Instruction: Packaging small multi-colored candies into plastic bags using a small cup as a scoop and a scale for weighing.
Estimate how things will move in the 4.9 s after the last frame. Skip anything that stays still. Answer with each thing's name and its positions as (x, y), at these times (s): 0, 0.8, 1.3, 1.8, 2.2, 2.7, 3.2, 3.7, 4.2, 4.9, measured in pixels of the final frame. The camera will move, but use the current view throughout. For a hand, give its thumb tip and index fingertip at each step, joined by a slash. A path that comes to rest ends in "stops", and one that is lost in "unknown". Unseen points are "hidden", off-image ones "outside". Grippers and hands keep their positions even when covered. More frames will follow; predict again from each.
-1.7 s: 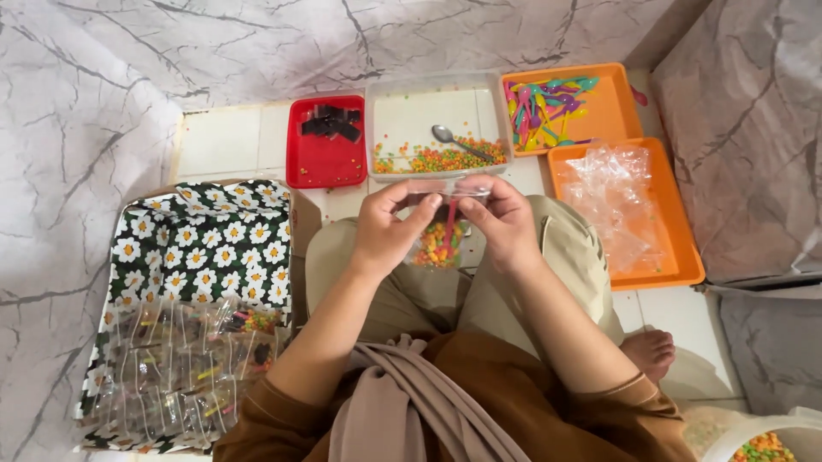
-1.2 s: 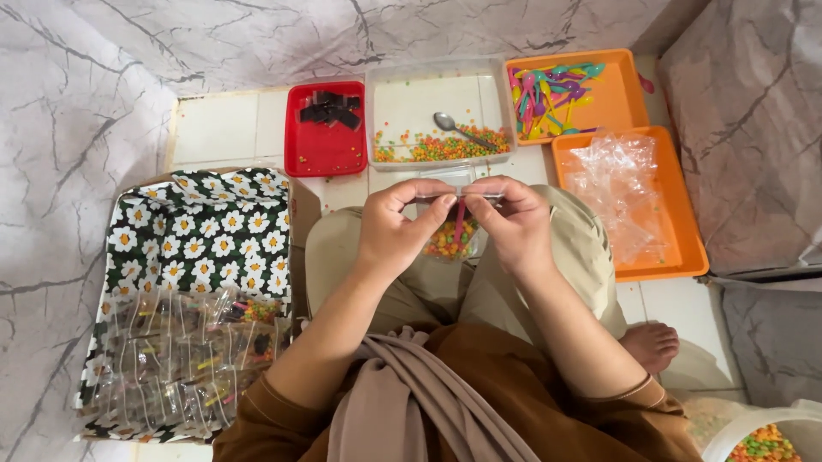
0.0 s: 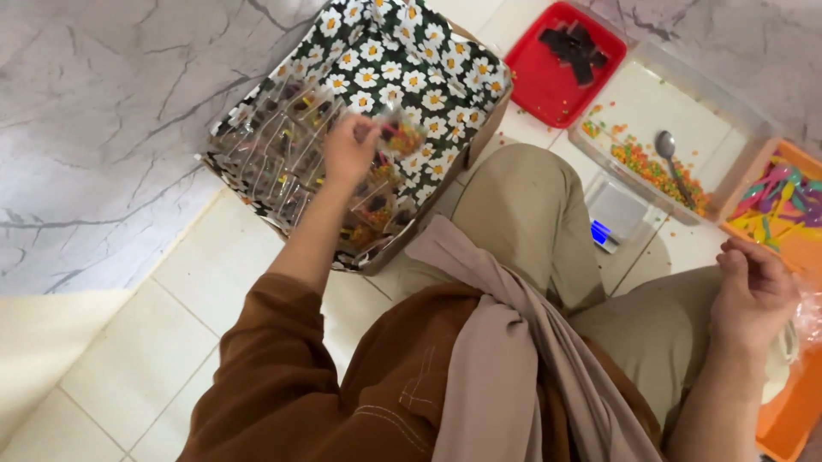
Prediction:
clear bag of candies with pink spoon: (399, 133) (407, 164) (397, 167) hidden hidden hidden hidden (398, 177) stops
small clear zip bag: hidden hidden hidden hidden hidden (721, 360) (816, 389) (802, 267) (745, 246) (678, 259)
left hand: (377, 134)/(375, 131) (380, 163)/(376, 161) (375, 159)/(368, 159) (499, 138)/(498, 124) (585, 176)/(591, 164) (576, 174)/(579, 166) (597, 176)/(603, 171) (759, 255)/(795, 222) (728, 233)/(721, 231) (653, 267)/(758, 228)
right hand: (734, 255)/(737, 246) (734, 248)/(733, 239) (730, 242)/(728, 233) (728, 256)/(735, 243) outside (728, 374)/(756, 384) outside outside (784, 267)/(791, 255) (678, 257)/(685, 242)

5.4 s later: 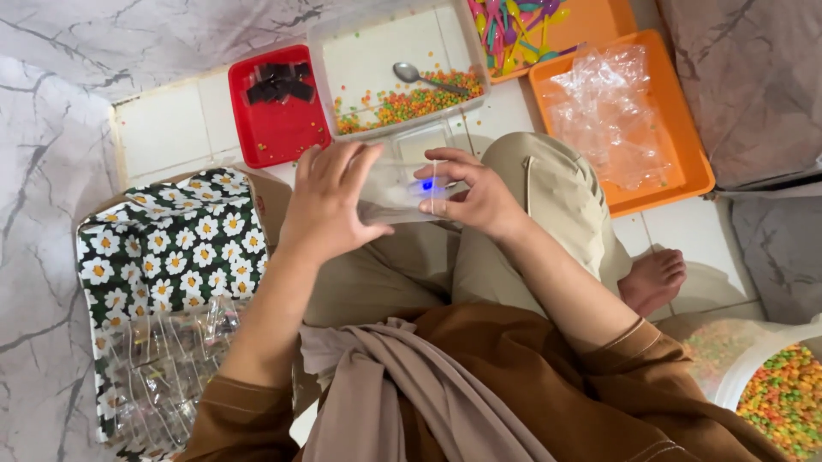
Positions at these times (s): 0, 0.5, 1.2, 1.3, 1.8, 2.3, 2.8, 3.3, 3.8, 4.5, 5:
small clear zip bag: (401, 193) (386, 193) (418, 132) (438, 99) (458, 58) (455, 50) (376, 86) (344, 151) (350, 130) (365, 143) (361, 135)
metal spoon: (428, 81) (428, 81) (428, 81) (428, 81) (428, 81) (428, 81) (428, 81) (430, 115) (416, 100) (422, 105) (391, 83)
small yellow plastic spoon: hidden hidden hidden hidden hidden (521, 17) (369, 91) (338, 155) (341, 132) (359, 146) (356, 136)
left hand: (385, 224)/(383, 147) (371, 225)/(360, 146) (435, 155)/(424, 103) (443, 131)/(431, 82) (478, 79)/(455, 29) (476, 62)/(449, 25) (409, 96)/(359, 65) (368, 152)/(327, 141) (374, 136)/(330, 116) (390, 150)/(352, 126) (384, 142)/(340, 121)
right hand: (421, 207)/(420, 172) (419, 209)/(418, 174) (437, 139)/(436, 122) (484, 107)/(480, 94) (524, 61)/(532, 62) (523, 13)/(532, 10) (453, 56)/(455, 49) (458, 121)/(464, 118) (442, 86)/(437, 87) (444, 83)/(438, 88) (415, 64)/(413, 66)

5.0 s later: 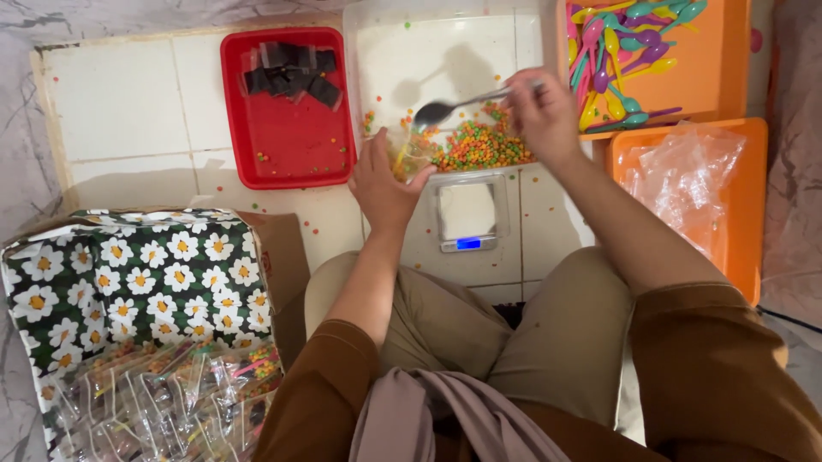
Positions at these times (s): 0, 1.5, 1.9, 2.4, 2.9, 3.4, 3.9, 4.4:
small clear zip bag: (410, 155) (399, 146) (364, 146) (390, 150) (403, 152) (322, 150) (371, 160) (405, 164)
metal spoon: (470, 101) (466, 86) (457, 125) (473, 118) (447, 118) (425, 115) (450, 140) (449, 129)
small yellow plastic spoon: (402, 155) (393, 146) (362, 140) (382, 152) (355, 147) (324, 141) (366, 151) hidden
left hand: (437, 169)/(384, 130) (422, 159)/(380, 128) (394, 144)/(335, 131) (422, 156)/(365, 128) (430, 160)/(376, 124) (371, 149)/(291, 136) (405, 166)/(346, 133) (430, 179)/(385, 135)
right hand: (513, 86)/(509, 87) (509, 73)/(506, 72) (482, 117)/(475, 114) (514, 100)/(508, 101) (485, 106)/(480, 101) (457, 117)/(449, 113) (479, 127)/(478, 126) (488, 121)/(480, 117)

